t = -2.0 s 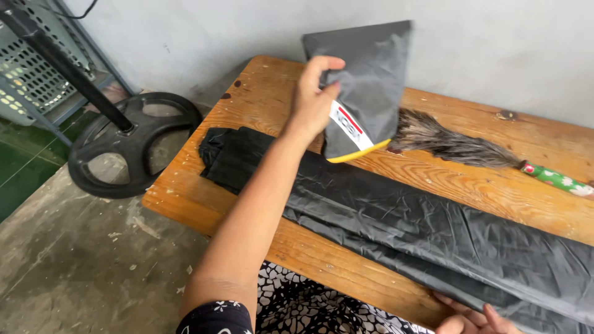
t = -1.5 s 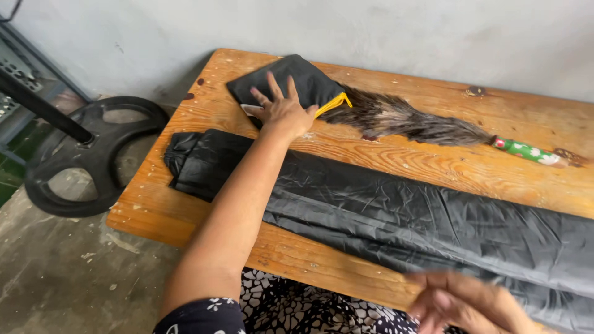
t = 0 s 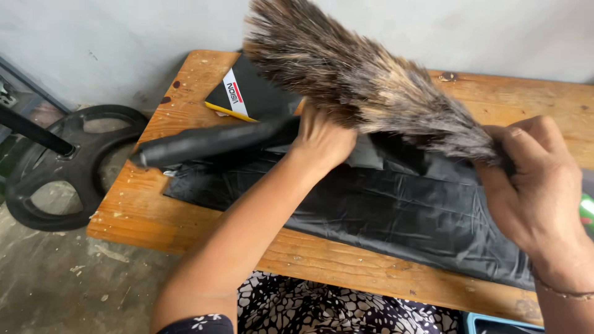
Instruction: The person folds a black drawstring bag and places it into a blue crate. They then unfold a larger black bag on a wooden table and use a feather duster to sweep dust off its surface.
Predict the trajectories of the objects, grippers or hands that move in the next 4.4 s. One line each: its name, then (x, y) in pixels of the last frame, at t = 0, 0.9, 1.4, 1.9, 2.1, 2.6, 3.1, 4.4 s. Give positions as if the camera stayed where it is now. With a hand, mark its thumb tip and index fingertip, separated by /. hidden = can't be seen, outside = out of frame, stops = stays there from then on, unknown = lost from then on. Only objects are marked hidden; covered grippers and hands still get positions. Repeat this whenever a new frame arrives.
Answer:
feather duster with green floral handle: (450, 130) (498, 171) (492, 178) (465, 154) (438, 156) (450, 167) (532, 184) (422, 212)
left hand: (354, 139)/(356, 148) (369, 162)/(348, 135) (370, 164)/(344, 137) (378, 172)/(345, 141) (382, 175)/(344, 139) (323, 168)/(320, 143) (320, 163)/(332, 140) (333, 158)/(318, 136)
right hand: (482, 164)/(482, 135) (511, 194)/(499, 178) (499, 201)/(483, 183) (486, 172)/(478, 147) (433, 167)/(418, 142) (450, 184)/(440, 161) (537, 207)/(527, 202) (432, 222)/(411, 187)

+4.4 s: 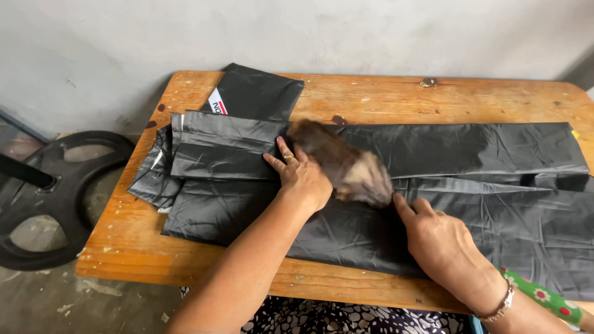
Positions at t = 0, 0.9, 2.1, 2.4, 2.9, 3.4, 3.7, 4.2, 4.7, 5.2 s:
large black folded bag: (371, 197) (381, 190) (407, 168) (400, 171) stops
feather duster with green floral handle: (418, 218) (420, 138) (431, 137) (395, 167) (357, 161) (352, 155) (360, 169) (422, 189) (527, 190) (433, 194)
left hand: (324, 171)/(308, 150) (383, 210)/(358, 179) (372, 175)/(352, 146) (379, 169)/(355, 156) (365, 185)/(345, 171) (366, 186)/(345, 163) (366, 191)/(349, 177) (347, 188)/(330, 162) (351, 173)/(337, 146) (344, 179)/(331, 153)
right hand: (428, 227)/(404, 193) (399, 147)/(400, 128) (413, 140)/(414, 117) (383, 165)/(368, 146) (343, 165)/(328, 157) (328, 153)/(319, 152) (339, 161)/(338, 164) (419, 192)/(395, 153) (514, 189)/(500, 162) (427, 191)/(413, 171)

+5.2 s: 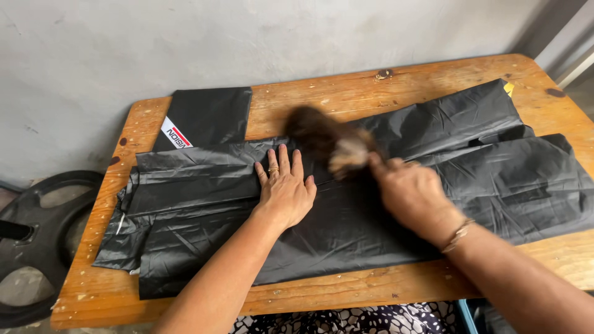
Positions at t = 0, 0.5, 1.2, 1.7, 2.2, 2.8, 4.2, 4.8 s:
feather duster with green floral handle: (399, 186) (416, 192) (424, 188) (425, 169) (461, 137) (443, 153) (442, 178) (430, 170)
left hand: (310, 185)/(296, 161) (310, 184)/(295, 164) (324, 187)/(313, 165) (302, 172)/(300, 174) (299, 167)/(302, 162) (340, 193)/(339, 172) (344, 202)/(319, 182) (325, 193)/(302, 200)
right hand: (393, 184)/(377, 166) (418, 197)/(391, 170) (411, 194)/(402, 162) (393, 178)/(384, 137) (445, 140)/(451, 128) (427, 153)/(423, 152) (421, 194)/(425, 186) (418, 185)/(422, 172)

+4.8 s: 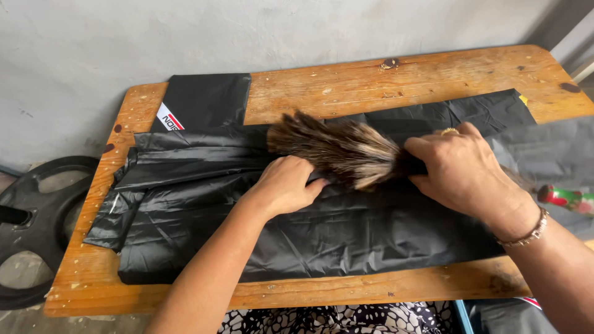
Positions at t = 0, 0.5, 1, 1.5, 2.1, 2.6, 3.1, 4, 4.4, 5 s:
large black folded bag: (343, 195) (335, 190) (336, 188) (336, 191) (331, 192) (330, 193) (325, 199) stops
feather duster with green floral handle: (436, 167) (427, 145) (426, 140) (419, 144) (420, 143) (419, 142) (440, 122) (470, 192) (362, 216) (347, 218)
left hand: (326, 187)/(302, 193) (314, 167)/(309, 164) (305, 166)/(306, 148) (279, 189)/(287, 165) (252, 183)/(247, 191) (220, 181)/(214, 164) (317, 179)/(302, 153) (318, 180)/(305, 154) (316, 184)/(307, 155) (312, 188)/(307, 155)
right hand: (422, 182)/(428, 169) (398, 155)/(399, 148) (389, 147)/(390, 139) (390, 154)/(381, 147) (390, 153)/(380, 144) (391, 154)/(383, 144) (417, 128)/(421, 108) (457, 167)/(459, 158) (362, 211)/(353, 189) (345, 211)/(340, 194)

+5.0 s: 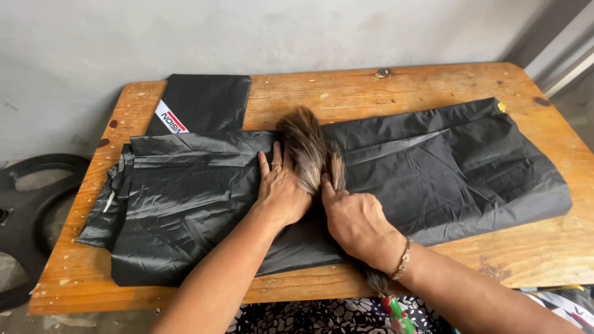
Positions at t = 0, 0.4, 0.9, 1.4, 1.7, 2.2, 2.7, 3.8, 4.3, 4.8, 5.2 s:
large black folded bag: (325, 195) (325, 195) (325, 195) (327, 193) (332, 191) (336, 195) stops
feather duster with green floral handle: (343, 213) (462, 198) (414, 196) (423, 179) (397, 175) (383, 168) (403, 140) (415, 173) (380, 205) (384, 188) (351, 200)
left hand: (311, 184)/(305, 153) (317, 180)/(305, 154) (315, 180)/(302, 154) (332, 195)/(313, 166) (354, 208)/(333, 165) (361, 239)/(338, 193) (333, 211)/(309, 172) (314, 210)/(267, 173) (320, 216)/(274, 177) (319, 226)/(265, 170) (323, 234)/(277, 174)
right hand: (342, 207)/(336, 191) (459, 174)/(455, 155) (412, 173)/(411, 164) (405, 163)/(407, 134) (383, 165)/(374, 127) (351, 171)/(341, 144) (356, 144)/(352, 110) (402, 168)/(399, 166) (358, 198)/(354, 192) (373, 192)/(348, 168) (316, 201)/(298, 186)

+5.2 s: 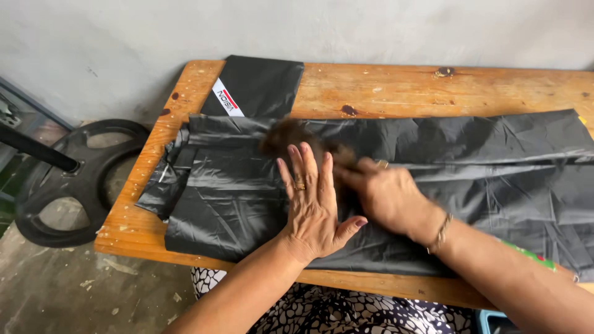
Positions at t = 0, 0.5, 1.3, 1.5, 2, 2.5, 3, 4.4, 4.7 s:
large black folded bag: (379, 192) (379, 192) (379, 192) (379, 192) (379, 192) (379, 192) (379, 192) (329, 207) (312, 202)
feather duster with green floral handle: (394, 199) (362, 195) (466, 212) (552, 203) (493, 203) (503, 189) (553, 223) (403, 200) (403, 200)
left hand: (365, 226)/(327, 160) (364, 217)/(327, 155) (367, 210)/(330, 164) (365, 211)/(332, 171) (358, 208)/(326, 171) (373, 203)/(357, 158) (369, 191)/(355, 159) (300, 203)/(297, 168) (294, 184)/(292, 155)
right hand: (357, 194)/(341, 177) (330, 178)/(330, 174) (427, 209)/(406, 187) (510, 204)/(492, 175) (441, 195)/(424, 183) (445, 182)/(437, 165) (521, 179)/(520, 181) (411, 239)/(414, 200) (388, 243)/(394, 202)

